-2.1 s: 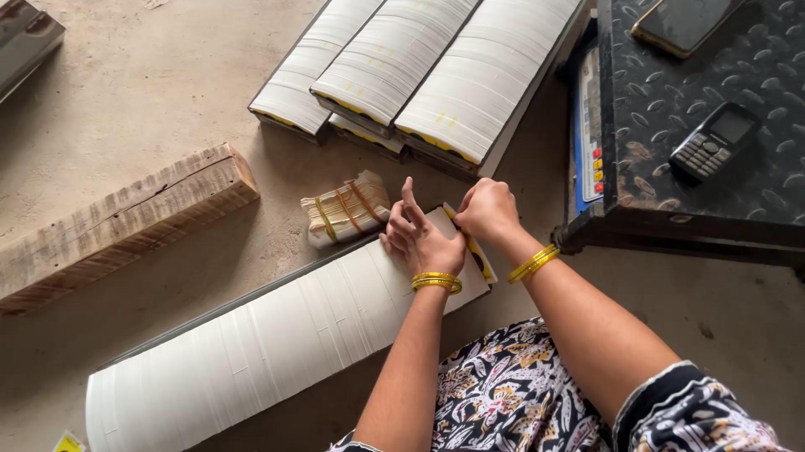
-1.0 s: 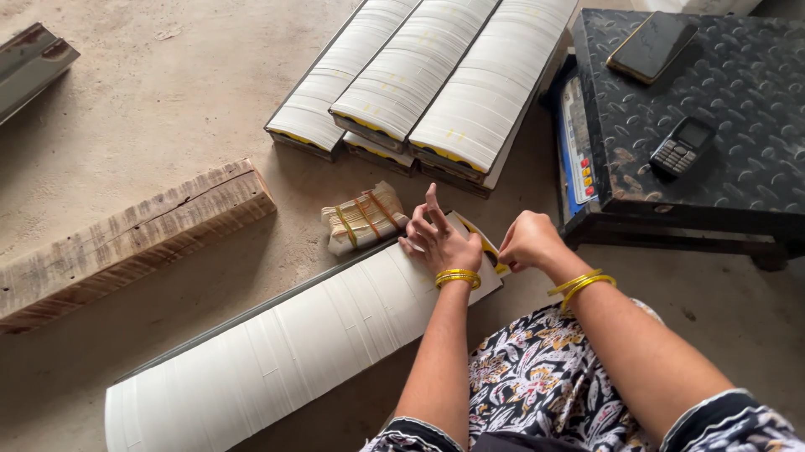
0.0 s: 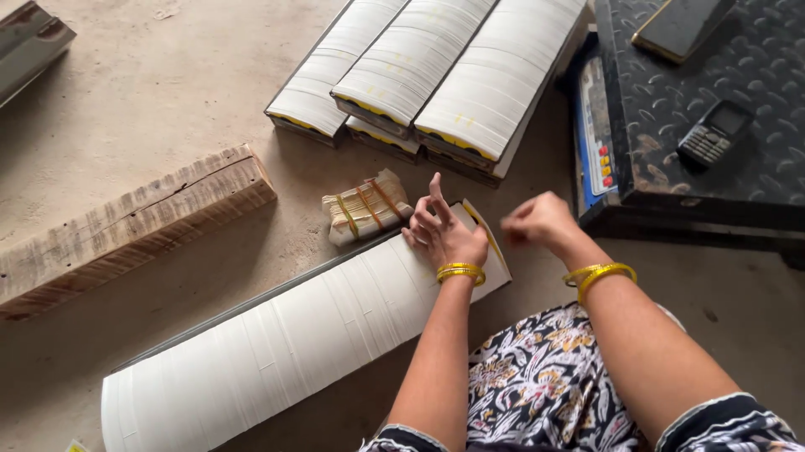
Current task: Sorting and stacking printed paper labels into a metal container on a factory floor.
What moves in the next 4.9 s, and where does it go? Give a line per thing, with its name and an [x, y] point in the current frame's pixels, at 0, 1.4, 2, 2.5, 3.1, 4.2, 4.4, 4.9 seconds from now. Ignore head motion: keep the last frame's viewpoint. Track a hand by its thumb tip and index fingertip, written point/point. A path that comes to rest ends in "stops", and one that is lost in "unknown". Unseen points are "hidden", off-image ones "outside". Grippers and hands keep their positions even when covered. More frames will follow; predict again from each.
rubber-banded white paper bundle: [366, 208] [366, 208] [366, 208] [365, 208] [357, 172] [518, 244] [491, 195] [509, 229]
left hand: [479, 229]/[431, 176] [474, 226]/[426, 173] [477, 228]/[431, 176] [387, 231]/[379, 198] [365, 194]/[354, 136] [528, 283]/[544, 240] [512, 213]/[507, 174] [532, 262]/[533, 231]
right hand: [502, 224]/[507, 226] [483, 227]/[485, 224] [488, 233]/[491, 230] [509, 247]/[519, 251] [537, 188]/[537, 188] [599, 135]/[586, 130] [601, 141]/[591, 137] [606, 136]/[593, 132]

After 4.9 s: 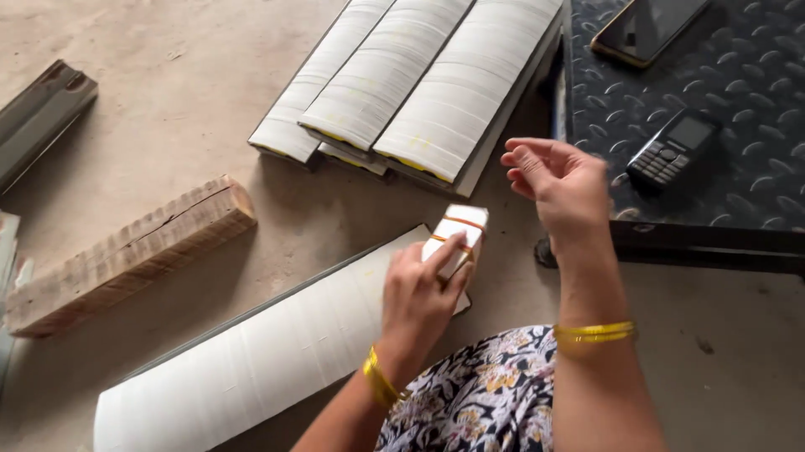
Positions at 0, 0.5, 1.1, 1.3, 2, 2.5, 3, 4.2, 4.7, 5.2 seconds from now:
rubber-banded white paper bundle: [453, 244] [391, 205] [479, 281] [432, 230] [342, 220] stops
left hand: [471, 277]/[470, 245] [420, 229]/[406, 203] [470, 308]/[477, 278] [436, 251]/[433, 218] [426, 231]/[423, 232] [428, 233]/[425, 232] [451, 261]/[422, 224] outside outside outside
right hand: [519, 147]/[512, 143] [517, 146]/[508, 145] [524, 154]/[515, 154] [474, 202]/[470, 213] [456, 250]/[457, 249] [470, 251]/[477, 253] [467, 249]/[472, 253] unknown

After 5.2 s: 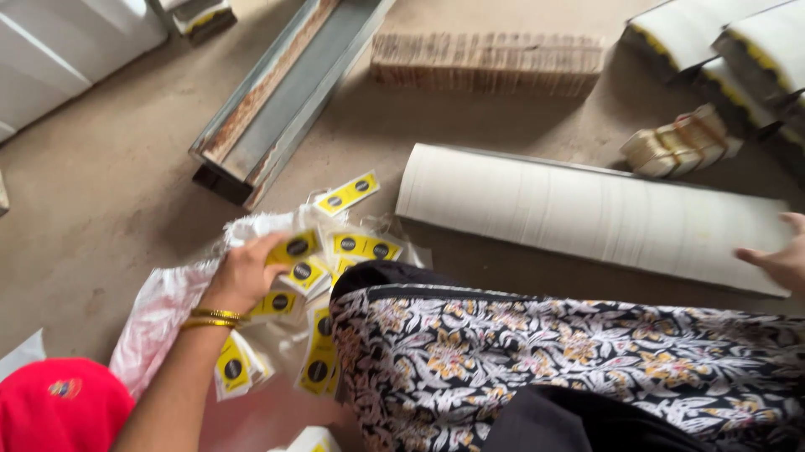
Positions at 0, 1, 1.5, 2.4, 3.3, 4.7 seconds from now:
left hand: [285, 266]/[284, 238] outside outside outside outside outside

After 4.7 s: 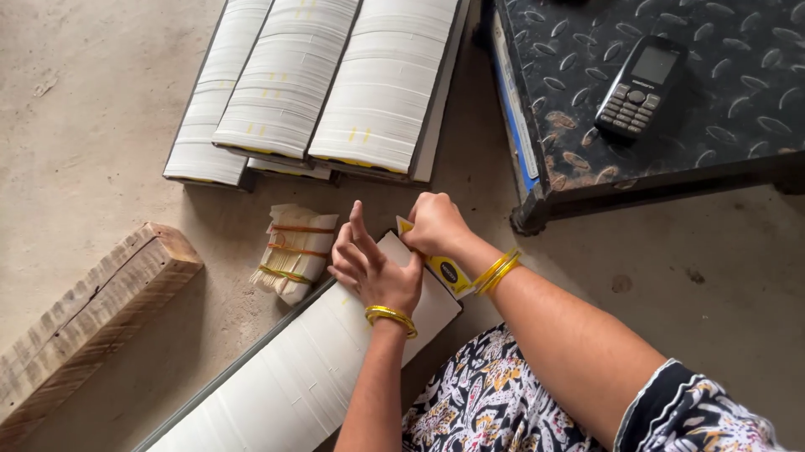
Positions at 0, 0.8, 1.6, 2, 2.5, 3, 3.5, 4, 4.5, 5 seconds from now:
left hand: [419, 248]/[354, 204] [423, 255]/[352, 204] [418, 254]/[346, 206] [420, 255]/[346, 208] [422, 253]/[348, 210] [418, 245]/[351, 209] [417, 253]/[343, 207] [415, 254]/[340, 209] [415, 255]/[342, 209] [431, 267]/[339, 226]
right hand: [404, 239]/[413, 228] [454, 280]/[448, 245] [459, 287]/[458, 248] [454, 283]/[450, 248] [428, 248]/[437, 244] [414, 235]/[415, 229] [438, 252]/[439, 238] [457, 278]/[455, 262] [457, 284]/[448, 275] [448, 272]/[447, 263]

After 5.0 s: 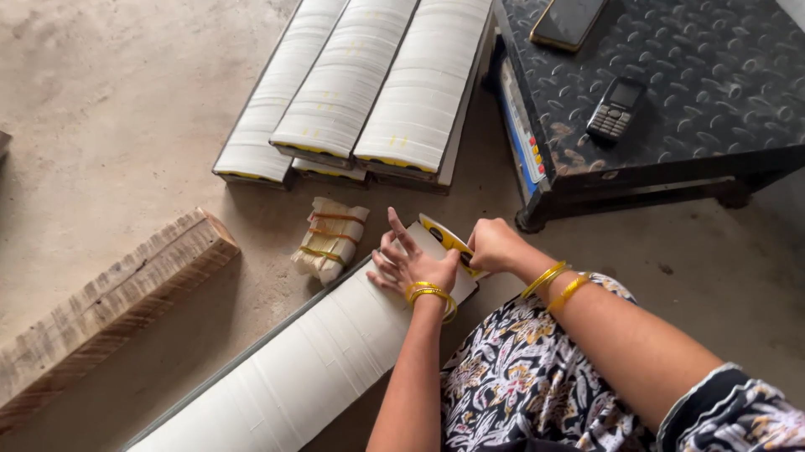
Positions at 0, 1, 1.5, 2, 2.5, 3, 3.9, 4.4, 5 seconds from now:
right hand: [471, 262]/[469, 256] [476, 261]/[472, 261] [442, 217]/[444, 213] [444, 221]/[444, 215] [437, 223]/[433, 221] [467, 255]/[468, 250] [466, 262]/[464, 260] [444, 227]/[448, 227] [446, 227]/[444, 223]

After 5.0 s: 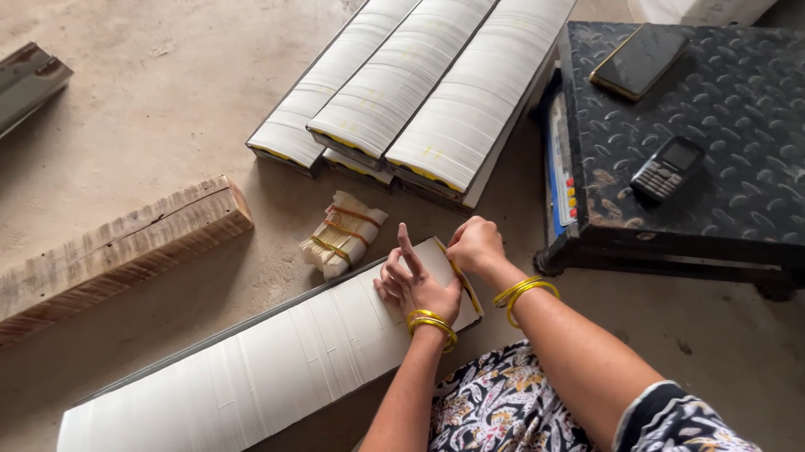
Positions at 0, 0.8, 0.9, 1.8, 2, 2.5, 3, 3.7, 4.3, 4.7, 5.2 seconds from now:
rubber-banded white paper bundle: [343, 234] [343, 234] [343, 234] [343, 234] [343, 234] [343, 234] [343, 234] [343, 234] [343, 234] [343, 234] [316, 210]
left hand: [458, 275]/[398, 227] [454, 279]/[388, 228] [453, 280]/[386, 229] [443, 275]/[384, 228] [444, 276]/[382, 227] [453, 276]/[393, 227] [447, 276]/[390, 232] [435, 290]/[393, 240] [444, 295]/[409, 245] [382, 263]/[350, 233] [320, 233]/[290, 193]
right hand: [451, 253]/[451, 248] [473, 295]/[475, 290] [472, 296]/[474, 292] [469, 291]/[467, 287] [465, 292]/[466, 285] [465, 273]/[463, 267] [453, 258]/[456, 256] [454, 262]/[454, 258] [465, 279]/[466, 275] [479, 304]/[482, 299] [484, 247]/[494, 251]

